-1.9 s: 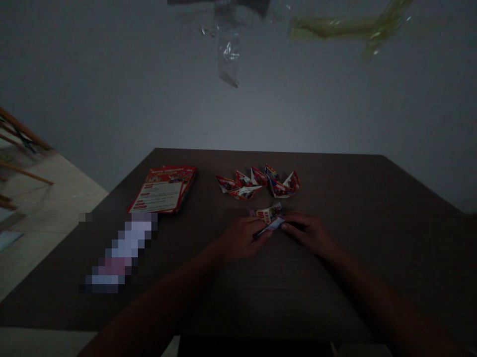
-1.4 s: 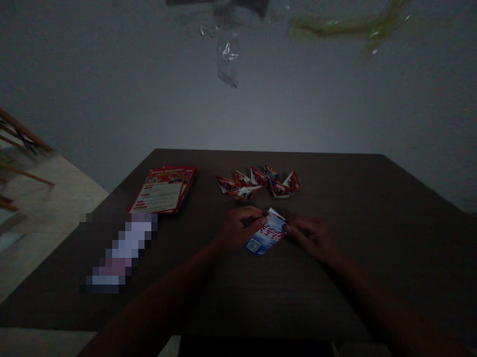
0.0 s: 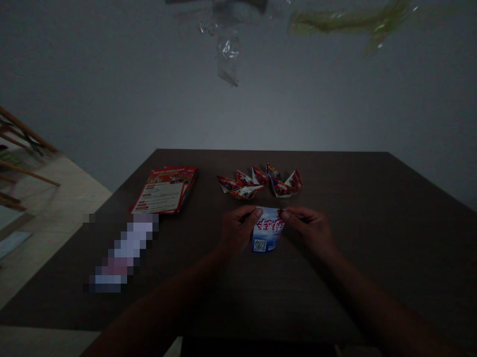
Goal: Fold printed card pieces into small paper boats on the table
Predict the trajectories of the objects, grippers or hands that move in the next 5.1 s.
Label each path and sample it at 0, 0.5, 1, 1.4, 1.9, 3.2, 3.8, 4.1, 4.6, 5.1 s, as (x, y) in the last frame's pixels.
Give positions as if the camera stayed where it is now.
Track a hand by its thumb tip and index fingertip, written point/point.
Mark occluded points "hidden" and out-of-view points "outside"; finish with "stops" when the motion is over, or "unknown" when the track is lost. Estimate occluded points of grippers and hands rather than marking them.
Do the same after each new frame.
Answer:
blue and red printed paper card: (267, 229) (267, 231) (267, 232) (266, 234) (263, 232) (274, 259) (265, 234) (261, 227) (276, 230) (282, 230)
left hand: (262, 211)/(263, 213) (262, 214)/(263, 214) (262, 213)/(263, 216) (262, 213)/(263, 215) (258, 210)/(260, 213) (278, 229)/(276, 235) (261, 210)/(258, 215) (254, 204)/(252, 211) (258, 219)/(256, 224) (261, 237)/(271, 220)
right hand: (283, 216)/(280, 212) (284, 218)/(280, 214) (283, 220)/(279, 216) (284, 218)/(281, 215) (282, 218)/(280, 218) (276, 234)/(277, 238) (279, 231)/(281, 237) (281, 225)/(284, 232) (289, 212)/(293, 220) (293, 212)/(297, 218)

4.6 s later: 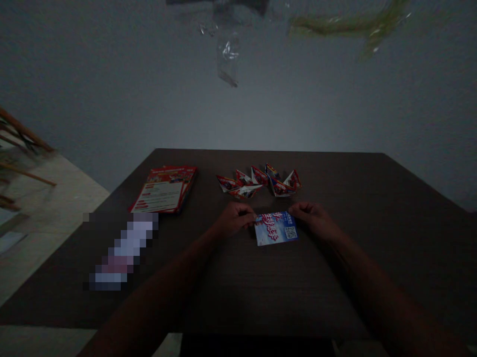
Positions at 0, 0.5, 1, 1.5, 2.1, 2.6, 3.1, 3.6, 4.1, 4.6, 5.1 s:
blue and red printed paper card: (275, 228) (281, 227) (275, 221) (266, 215) (267, 216) (267, 218) (268, 215) (268, 214) (274, 209) stops
left hand: (258, 217)/(255, 222) (260, 235)/(271, 218) (261, 219)/(261, 218) (259, 216)/(254, 220) (253, 223)/(249, 224) (253, 225)/(249, 226) (258, 223)/(252, 223) (255, 217)/(249, 222) (279, 241)/(278, 223) (280, 243)/(275, 223) (280, 242)/(272, 223)
right hand: (288, 210)/(292, 218) (292, 210)/(295, 216) (294, 202)/(289, 205) (271, 239)/(264, 230) (273, 233)/(270, 235) (272, 223)/(274, 227) (274, 222)/(277, 228) (274, 221)/(277, 227) (280, 214)/(282, 221) stops

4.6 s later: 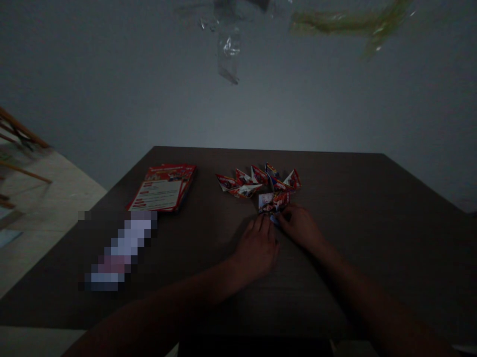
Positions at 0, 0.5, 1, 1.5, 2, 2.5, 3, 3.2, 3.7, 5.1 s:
left hand: (279, 243)/(275, 224) (279, 243)/(272, 223) (268, 235)/(258, 223) (272, 237)/(263, 219) (271, 238)/(264, 220) (273, 236)/(263, 221) (272, 238)/(265, 220) stops
right hand: (278, 214)/(281, 220) (279, 215)/(281, 222) (279, 215)/(281, 221) (279, 215)/(281, 222) (280, 215)/(281, 221) (280, 216)/(282, 221) (279, 216)/(282, 220) (278, 215)/(280, 207) (268, 226)/(264, 220) (293, 236)/(291, 238)

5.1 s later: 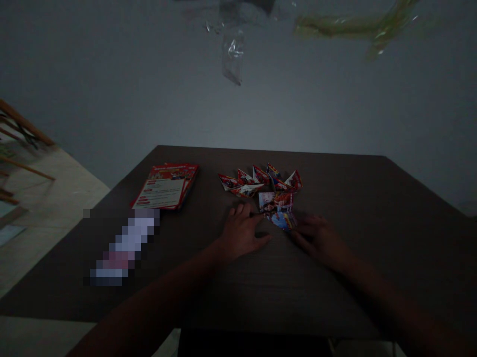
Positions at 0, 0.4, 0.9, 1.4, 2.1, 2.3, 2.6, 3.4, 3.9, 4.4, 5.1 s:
blue and red printed paper card: (277, 211) (279, 212) (282, 208) (276, 210) (272, 220) (270, 220) (269, 220) (270, 217) (272, 216) (271, 213) (269, 213)
left hand: (271, 238)/(266, 216) (268, 233)/(266, 216) (263, 210)/(262, 207) (263, 211)/(263, 211) (260, 221)/(265, 219) (257, 224)/(263, 221) (257, 226)/(266, 222) (259, 236)/(267, 229) (259, 228)/(254, 228) (260, 222)/(252, 224) (259, 221)/(251, 223)
right hand: (294, 234)/(291, 236) (287, 208)/(286, 206) (293, 209)/(291, 207) (290, 214)/(286, 206) (284, 236)/(274, 229) (280, 243)/(271, 238) (279, 246)/(269, 240) (287, 238)/(277, 225) (283, 230)/(276, 225) (280, 220)/(278, 217) (278, 218)/(281, 218)

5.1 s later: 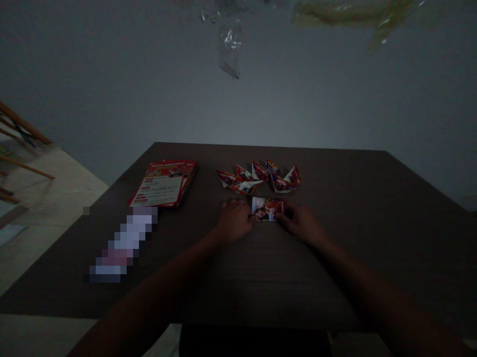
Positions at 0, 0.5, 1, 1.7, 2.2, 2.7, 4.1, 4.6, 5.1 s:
blue and red printed paper card: (268, 209) (265, 208) (267, 207) (265, 209) (265, 208) (264, 210) (268, 219) (265, 216) (265, 216)
left hand: (257, 217)/(250, 220) (258, 216)/(249, 220) (259, 215)/(249, 220) (256, 216)/(248, 221) (258, 217)/(249, 220) (248, 219)/(244, 220) (258, 220)/(255, 221) (254, 223)/(256, 225) (247, 227)/(250, 229)
right hand: (277, 214)/(280, 214) (272, 225)/(267, 215) (263, 232)/(259, 221) (281, 226)/(287, 230) (271, 233)/(265, 227) (277, 231)/(271, 225) (279, 233)/(272, 228) (273, 238)/(269, 235) (276, 233)/(272, 233)

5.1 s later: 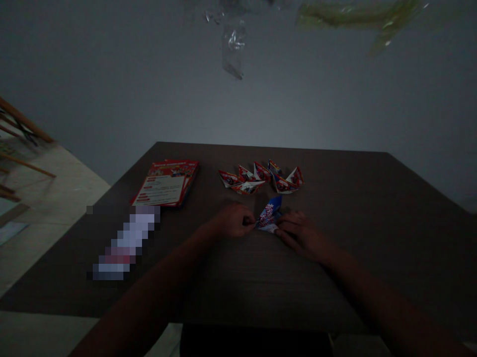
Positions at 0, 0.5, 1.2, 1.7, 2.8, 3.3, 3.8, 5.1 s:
blue and red printed paper card: (268, 217) (270, 219) (271, 220) (273, 219) (285, 210) stops
left hand: (250, 228)/(253, 230) (252, 229)/(253, 231) (253, 229)/(254, 231) (262, 228)/(256, 228) (279, 237)/(281, 220) (283, 243)/(276, 224) (283, 243)/(278, 228) (277, 238)/(273, 221)
right hand: (279, 234)/(275, 234) (280, 234)/(277, 235) (279, 232)/(278, 235) (278, 224)/(281, 233) (287, 213)/(288, 222) stops

